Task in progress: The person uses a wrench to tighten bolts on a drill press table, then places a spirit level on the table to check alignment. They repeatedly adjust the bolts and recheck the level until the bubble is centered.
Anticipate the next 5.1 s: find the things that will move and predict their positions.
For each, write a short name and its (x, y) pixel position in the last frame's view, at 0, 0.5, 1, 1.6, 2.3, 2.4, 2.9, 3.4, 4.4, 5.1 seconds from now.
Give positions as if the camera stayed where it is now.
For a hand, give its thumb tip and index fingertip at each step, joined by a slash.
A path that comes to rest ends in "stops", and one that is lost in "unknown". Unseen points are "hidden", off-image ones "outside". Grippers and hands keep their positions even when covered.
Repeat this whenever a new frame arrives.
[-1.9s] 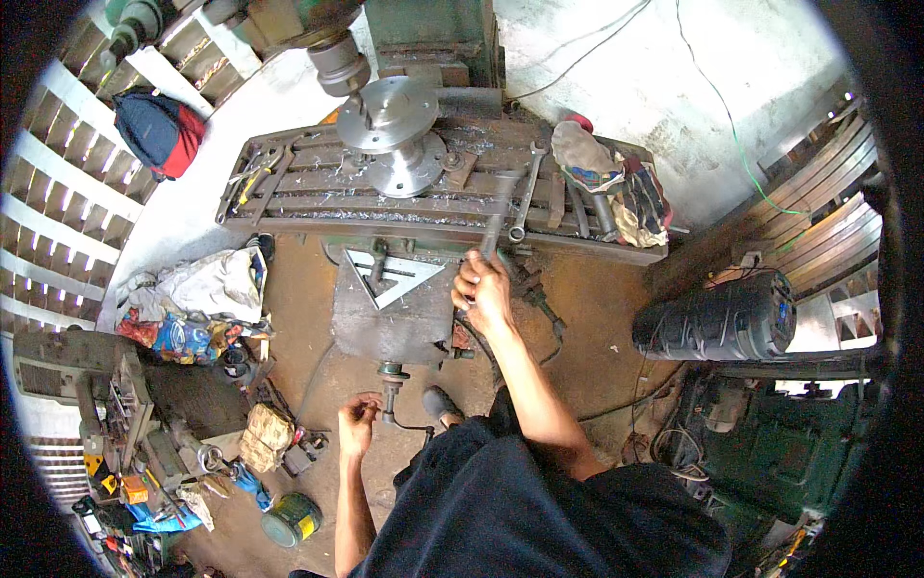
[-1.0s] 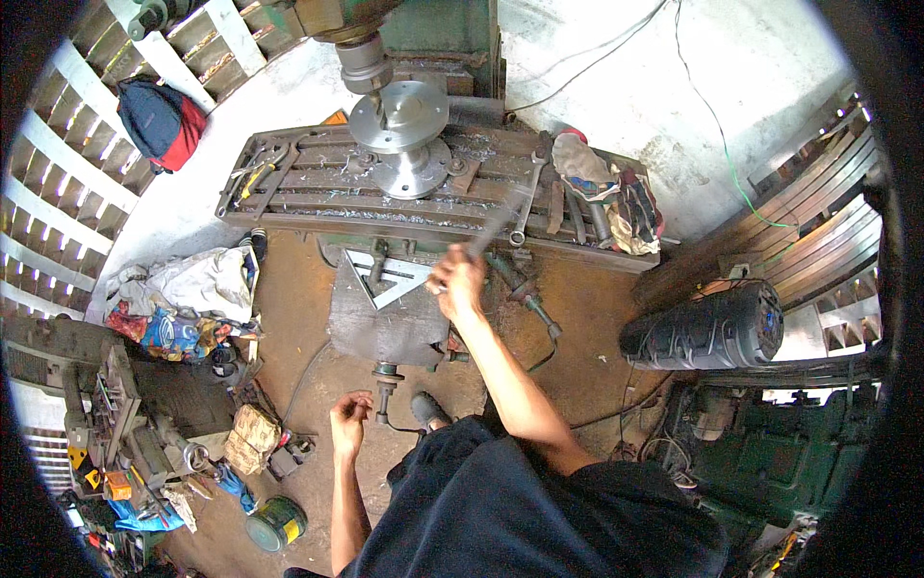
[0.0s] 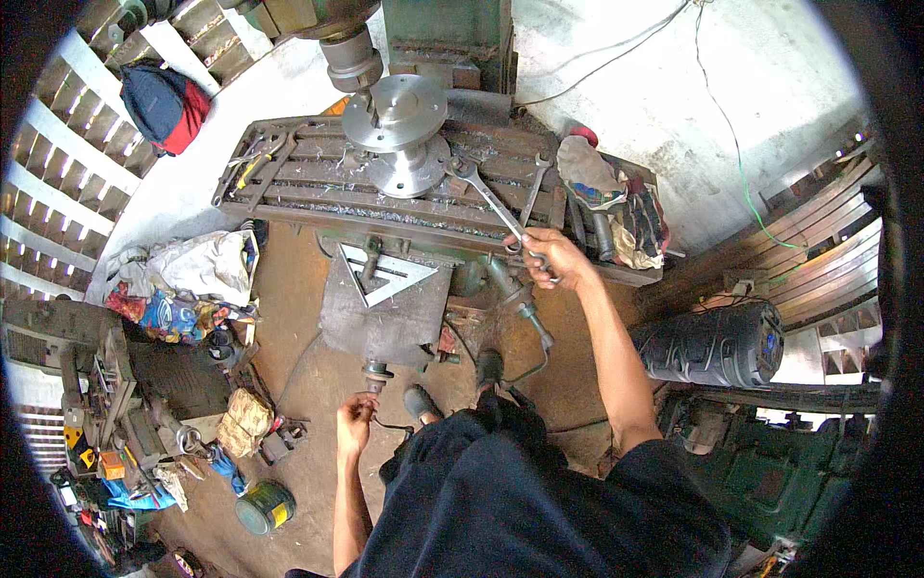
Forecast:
large combination wrench: (505, 217) (523, 176) (470, 231) (487, 233) (529, 181) (523, 188) (516, 199) (492, 219) (512, 258) (504, 242)
left hand: (370, 404)/(376, 398) (374, 394)/(380, 391) (364, 409)/(370, 404) (353, 426)/(359, 421) (363, 429)/(368, 426) (363, 435)/(367, 431) (370, 408)/(376, 403) (383, 405)/(390, 399) (377, 422)/(383, 414) (379, 413)/(385, 407)
right hand: (524, 238)/(508, 244) (546, 181)/(538, 190) (468, 251)/(460, 267) (510, 249)/(490, 260) (561, 186)/(552, 189) (558, 197)/(551, 205) (548, 211)/(537, 213) (514, 235)/(496, 233) (519, 274)/(502, 270) (490, 256)/(480, 250)

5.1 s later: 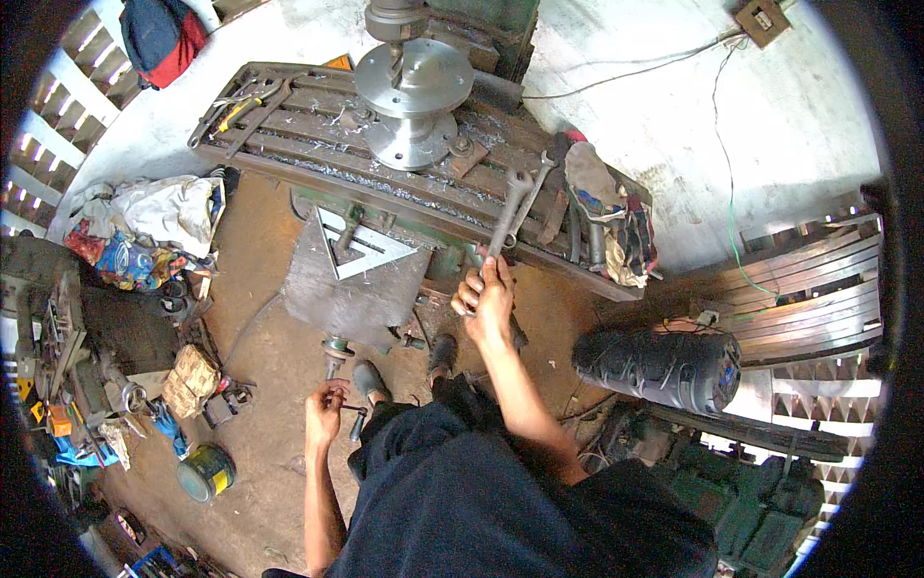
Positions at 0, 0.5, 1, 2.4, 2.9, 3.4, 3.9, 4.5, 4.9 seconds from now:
large combination wrench: (500, 236) (493, 244) (461, 248) (483, 299) (492, 261) (611, 233) (609, 218) stops
thick round steel bar: (596, 243) (596, 243) hidden (585, 234) (629, 267) (656, 338) (658, 346) (643, 314) (641, 301)
rusty steel block: (553, 218) (553, 218) (553, 218) (553, 218) (553, 218) (553, 218) (559, 211) (502, 175) (498, 184)
left hand: (337, 394)/(344, 388) (351, 380)/(358, 372) (328, 418)/(331, 409) (475, 295)/(468, 259) (484, 267)/(480, 235) (606, 243)/(608, 220) (559, 216)/(562, 194) (500, 189)/(498, 174) (474, 198)/(505, 181)
right hand: (482, 247)/(471, 239) (503, 248)/(488, 244) (496, 251)/(482, 251) (571, 244)/(594, 232) (627, 291)/(613, 276) (621, 383)/(620, 354) (616, 383)/(619, 360) (605, 363)/(606, 330) (595, 330)/(602, 302)

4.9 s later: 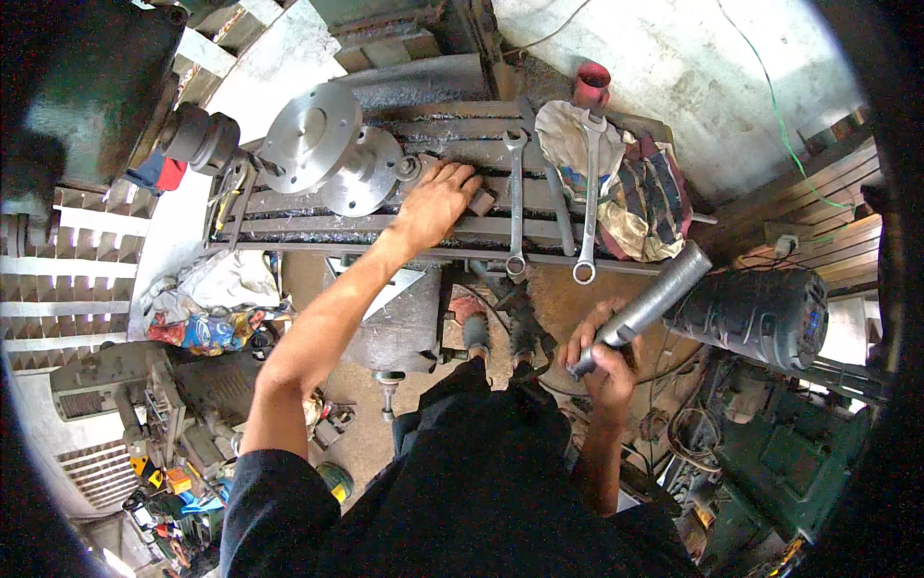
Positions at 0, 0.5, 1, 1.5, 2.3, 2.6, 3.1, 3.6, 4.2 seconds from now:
thick round steel bar: (647, 306) (516, 239) (496, 234) (527, 241) (492, 230) (499, 230) (493, 223) (487, 222) (533, 221)
rusty steel block: (462, 191) (468, 169) (470, 176) (471, 176) (470, 171) stops
left hand: (451, 210)/(477, 179) (466, 184)/(475, 157) (467, 193)/(476, 166) (460, 193)/(476, 164) (463, 186)/(475, 159) (461, 186)/(474, 159) (466, 187)/(474, 159) (467, 184)/(474, 156) (470, 179)/(474, 149)
right hand: (594, 350)/(606, 306) (492, 279)/(493, 264) (470, 252)/(474, 250) (483, 259)/(488, 260) (468, 254)/(472, 258) (470, 255)/(474, 254) (473, 241)/(474, 248) (462, 241)/(459, 237) (502, 244)/(502, 237)

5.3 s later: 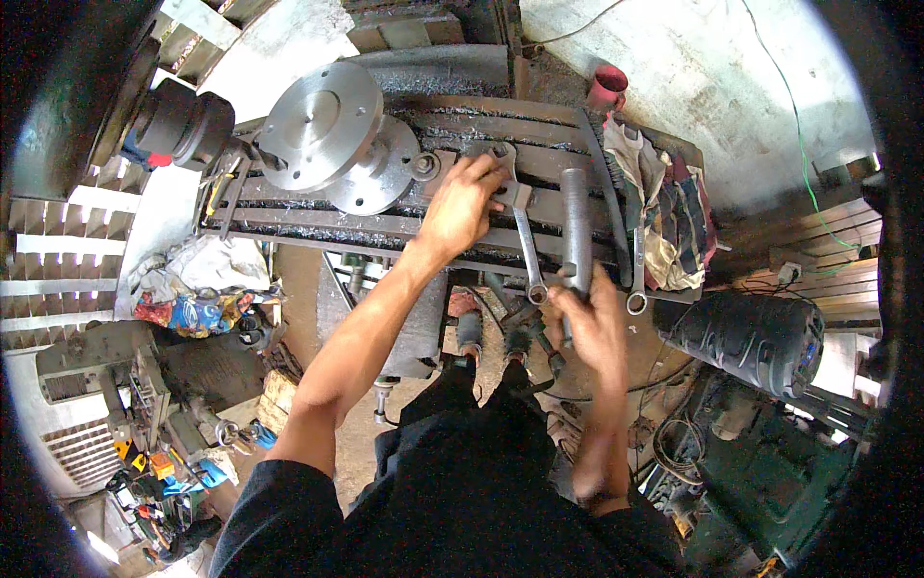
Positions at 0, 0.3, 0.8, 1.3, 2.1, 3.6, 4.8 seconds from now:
thick round steel bar: (576, 243) (576, 223) (560, 197) (575, 201) (570, 204) hidden hidden
rusty steel block: (500, 188) (494, 234) (482, 244) (512, 233) (521, 218) stops
left hand: (491, 204)/(507, 174) (479, 246)/(507, 218) (469, 257)/(498, 227) (497, 245)/(528, 227) (407, 409)/(412, 381) (376, 466)/(377, 463) (150, 385)/(151, 388)
right hand: (552, 290)/(561, 282) (578, 258)/(596, 223) (524, 223)/(535, 190) (553, 202)/(545, 174) (541, 190)/(540, 173) (397, 422)/(395, 402) (417, 479)/(424, 475)

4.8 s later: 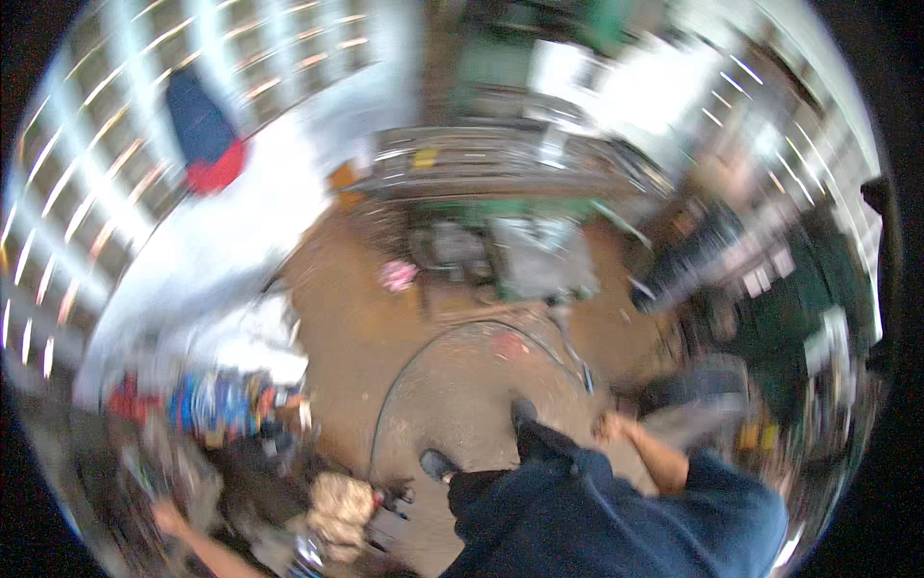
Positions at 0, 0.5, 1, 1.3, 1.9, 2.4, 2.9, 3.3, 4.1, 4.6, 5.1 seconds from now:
silver spirit level: hidden (141, 275) (504, 99) (534, 95) (554, 108) stops
left hand: (160, 492)/(159, 499) (127, 326)/(115, 319) (457, 107)/(448, 100) (509, 95)/(505, 88) (499, 115)/(493, 91) (452, 214)/(450, 195) (458, 291)/(460, 274) (480, 293)/(476, 283) (469, 318)/(470, 303) (478, 243)/(488, 230) (492, 252)/(503, 241)
right hand: (593, 441)/(593, 437) (559, 442)/(555, 438) (564, 459)/(561, 464) (595, 419)/(589, 420) (596, 423)/(588, 427) (618, 376)/(609, 382) (608, 380)/(602, 383) (608, 383)/(603, 384) (592, 378)/(588, 379) (581, 397)/(576, 398) (611, 352)/(609, 357)

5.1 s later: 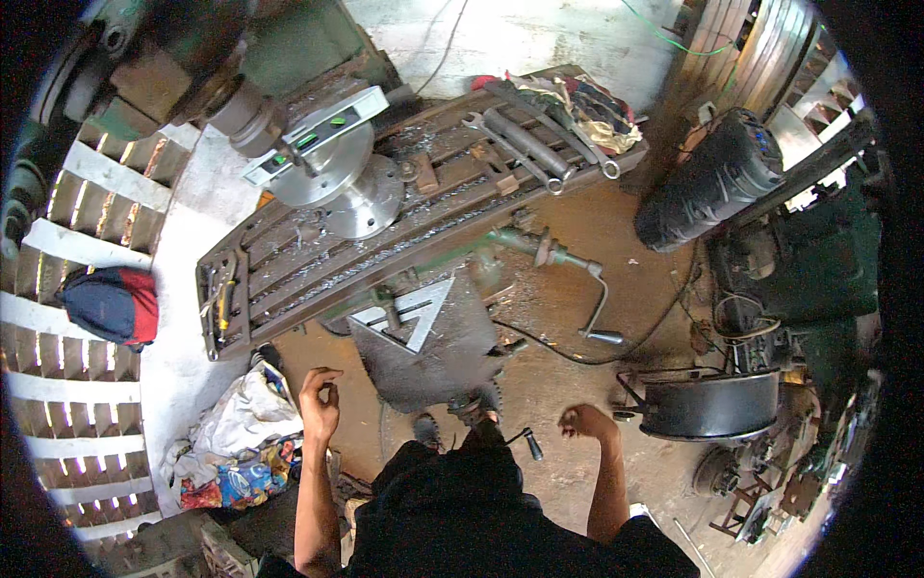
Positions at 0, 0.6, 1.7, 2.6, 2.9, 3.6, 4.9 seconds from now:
smaller combination wrench: (513, 152) (507, 144) (467, 226) (378, 211) (377, 211) (375, 215) (355, 243)
left hand: (331, 392)/(339, 375) (325, 447)/(326, 434) (283, 315)/(289, 304) (315, 255)/(319, 227) (313, 259)/(322, 229) (311, 261)/(326, 233) (308, 265)/(322, 236)
right hand: (558, 422)/(559, 422) (551, 171)/(546, 162) (500, 259)/(514, 249) (407, 221)/(420, 206) (403, 220)/(419, 208) (399, 227)/(421, 218) (367, 263)/(387, 263)

